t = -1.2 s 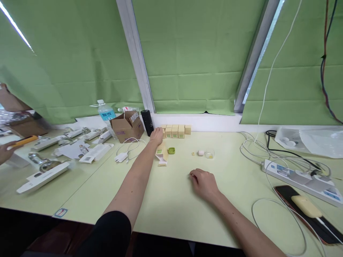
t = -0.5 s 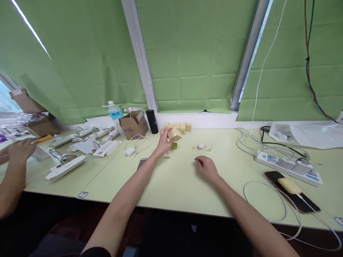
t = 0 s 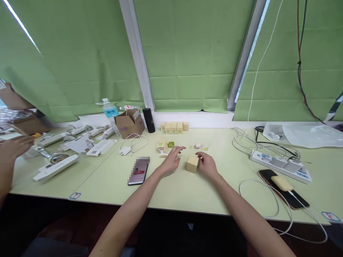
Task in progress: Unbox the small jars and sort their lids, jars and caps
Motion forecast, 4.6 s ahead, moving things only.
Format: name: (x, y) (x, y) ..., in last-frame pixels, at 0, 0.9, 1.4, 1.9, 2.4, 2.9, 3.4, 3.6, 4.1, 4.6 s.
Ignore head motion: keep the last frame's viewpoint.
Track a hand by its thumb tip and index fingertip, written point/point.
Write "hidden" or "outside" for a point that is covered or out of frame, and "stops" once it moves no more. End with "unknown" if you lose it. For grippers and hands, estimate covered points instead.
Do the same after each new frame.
small tan carton with green label: (192, 163) (192, 164) (191, 160) (188, 158) (187, 154) (186, 157) (192, 156) (193, 156) (194, 156) (189, 158)
flattened tan carton: (161, 148) (156, 144) stops
left hand: (178, 158)/(185, 149) (163, 144)/(160, 138) (195, 168)/(188, 155) (187, 159)/(183, 148) (185, 156)/(184, 145) (187, 160)/(180, 149) (180, 154)/(183, 156) (180, 157)/(187, 156) (187, 159)/(188, 153) (184, 158)/(186, 159)
right hand: (200, 160)/(195, 155) (200, 160)/(195, 154) (200, 163)/(194, 158) (194, 161)/(192, 153) (190, 157)/(184, 152) (192, 161)/(185, 156) (189, 164)/(193, 153) (190, 162)/(195, 153) (192, 161)/(193, 153) (194, 163)/(189, 153)

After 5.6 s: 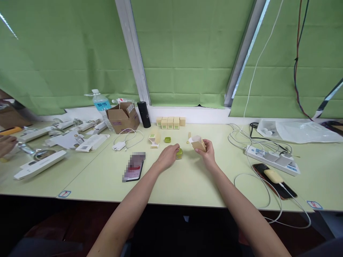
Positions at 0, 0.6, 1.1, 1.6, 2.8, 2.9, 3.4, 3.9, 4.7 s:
small tan carton with green label: (198, 143) (191, 138) (187, 141) (188, 140) (188, 142) (188, 142) (186, 144) (190, 146) (184, 146)
left hand: (178, 150)/(178, 154) (186, 151)/(181, 137) (184, 150)/(183, 140) (183, 151)/(182, 143) (185, 152)/(183, 144) (185, 151)/(184, 145) (186, 153)/(184, 147) (185, 150)/(184, 152) (181, 147)/(179, 149)
right hand: (195, 148)/(202, 141) (196, 137)/(188, 139) (189, 144)/(183, 141) (187, 149)/(186, 141) (190, 145)/(189, 141) (189, 146)/(189, 141) (189, 145)/(186, 143) (189, 147)/(188, 145) (187, 147)/(186, 147)

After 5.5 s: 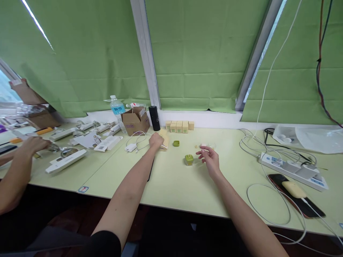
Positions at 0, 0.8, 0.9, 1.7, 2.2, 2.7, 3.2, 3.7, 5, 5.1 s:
green square jar base: (189, 159) (189, 159) (189, 159) (190, 159) (200, 151) (189, 153) (179, 147) (181, 148) (187, 153) (188, 152)
clear plastic jar cover: (189, 163) (189, 163) (189, 163) (190, 162) (190, 161) (196, 152) (214, 142) (219, 146) stops
left hand: (162, 140)/(160, 138) (164, 137)/(161, 135) (169, 139)/(168, 137) (192, 166)/(191, 159) (193, 166)/(192, 157) (192, 155)/(190, 147) (183, 148)/(179, 142) (185, 150)/(181, 143) (189, 155)/(191, 150) (188, 155)/(190, 150)
right hand: (201, 149)/(200, 148) (201, 149)/(200, 148) (201, 150)/(200, 149) (192, 158)/(189, 158) (203, 146)/(203, 150) (195, 150)/(195, 153) (215, 146)/(210, 146) (223, 151)/(219, 148) (192, 157)/(189, 151) (192, 157)/(189, 151)

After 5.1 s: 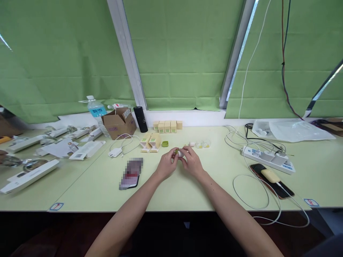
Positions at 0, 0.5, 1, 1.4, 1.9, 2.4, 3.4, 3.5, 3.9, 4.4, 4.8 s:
small white round cap: (181, 153) (180, 153) (182, 151) (185, 148) (193, 147) (192, 149) hidden hidden hidden hidden hidden
left hand: (178, 155)/(180, 149) (175, 155)/(178, 149) (181, 156)/(181, 147) (178, 154)/(178, 147) (175, 151)/(174, 145) (176, 152)/(176, 145) (177, 151)/(176, 158) stops
right hand: (181, 156)/(178, 150) (181, 156)/(177, 152) (181, 154)/(181, 150) (183, 151)/(185, 147) (196, 150)/(192, 147) (195, 152)/(192, 146) (181, 157)/(181, 148) stops

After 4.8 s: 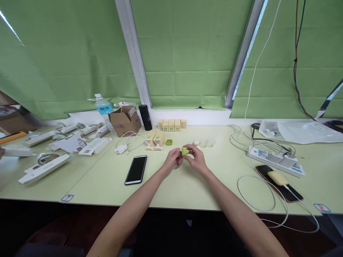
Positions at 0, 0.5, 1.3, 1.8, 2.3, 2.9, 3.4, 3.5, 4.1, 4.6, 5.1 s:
green square jar base: (184, 152) (184, 151) (179, 149) (169, 143) (164, 142) (177, 141) stops
left hand: (181, 148)/(178, 156) (181, 148)/(181, 155) (176, 145)/(179, 148) (167, 142)/(167, 139) (167, 141)/(165, 140) (179, 142)/(179, 145) (177, 141)/(177, 140) (172, 140)/(173, 138) (170, 135)/(172, 128) (176, 131)/(178, 125) (181, 130)/(181, 121)
right hand: (185, 156)/(184, 148) (185, 155)/(183, 147) (189, 145)/(186, 145) (189, 144)/(187, 145) (187, 146)/(187, 146) (181, 171)/(183, 174) (182, 171)/(183, 174) (184, 169)/(185, 172) (183, 169)/(184, 173) (183, 170)/(183, 173) (187, 163)/(186, 165)

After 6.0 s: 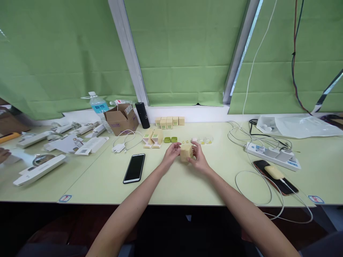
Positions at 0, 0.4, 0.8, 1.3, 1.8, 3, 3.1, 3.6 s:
left hand: (182, 150)/(181, 145) (187, 158)/(185, 148) (184, 156)/(185, 146) (178, 158)/(187, 149) (179, 157)/(183, 148) (182, 159)/(187, 150) (181, 159)/(188, 149) (180, 159)/(191, 152)
right hand: (185, 158)/(190, 143) (188, 156)/(190, 145) (189, 152)/(190, 145) (188, 157)/(189, 145) (194, 152)/(196, 142) (197, 154)/(192, 158) (196, 156)/(192, 160) (191, 153)/(190, 155)

